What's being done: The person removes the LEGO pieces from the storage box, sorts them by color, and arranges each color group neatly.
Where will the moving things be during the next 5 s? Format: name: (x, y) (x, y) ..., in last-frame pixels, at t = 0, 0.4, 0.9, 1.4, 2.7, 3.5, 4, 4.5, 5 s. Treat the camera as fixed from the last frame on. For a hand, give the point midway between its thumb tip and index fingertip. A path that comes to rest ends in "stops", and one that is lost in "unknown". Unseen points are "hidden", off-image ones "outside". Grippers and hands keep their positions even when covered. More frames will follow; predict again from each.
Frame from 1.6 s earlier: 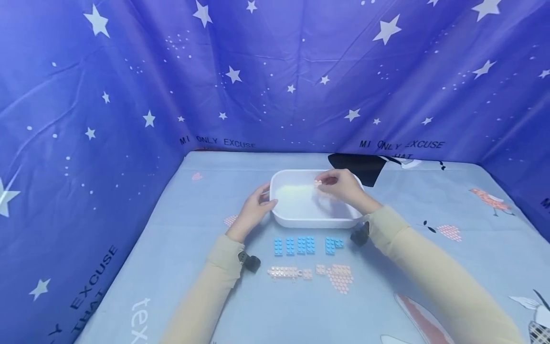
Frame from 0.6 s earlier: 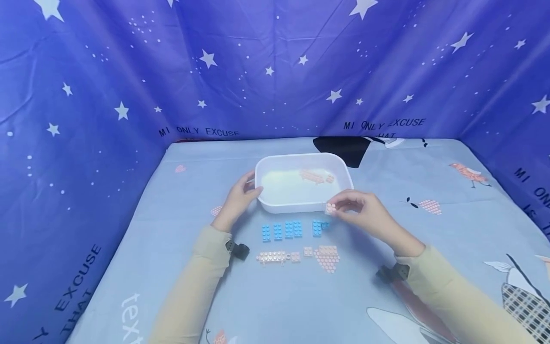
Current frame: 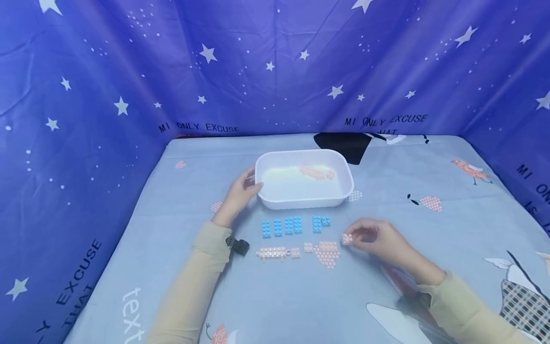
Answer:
right hand: (352, 240) (351, 249) (350, 250) (350, 250) (334, 187) (322, 173) (321, 176) (319, 178) (317, 181)

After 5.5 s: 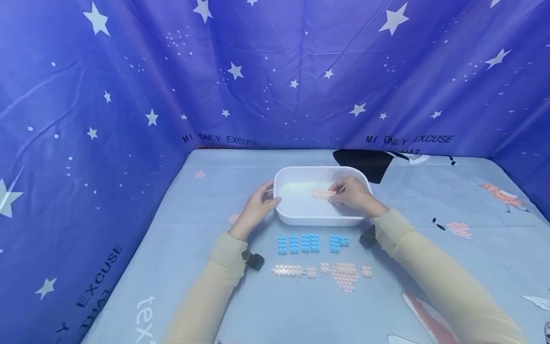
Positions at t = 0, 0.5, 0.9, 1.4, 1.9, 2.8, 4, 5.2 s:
long pink LEGO piece: (325, 194) (336, 192) (360, 209) (392, 244) (394, 263) (394, 270) stops
right hand: (335, 195) (348, 194) (373, 212) (404, 249) (407, 266) (408, 274) (396, 238) (351, 186)

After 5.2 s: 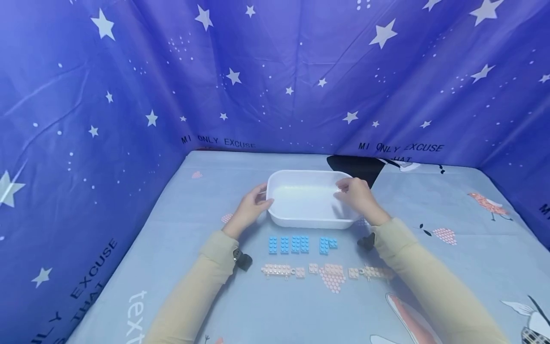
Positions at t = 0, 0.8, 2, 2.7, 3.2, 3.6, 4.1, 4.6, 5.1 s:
small pink square LEGO brick: hidden hidden (334, 189) (377, 223) (399, 249) (403, 264) (407, 271) stops
right hand: (342, 190) (342, 196) (338, 189) (382, 223) (402, 252) (407, 266) (409, 273) stops

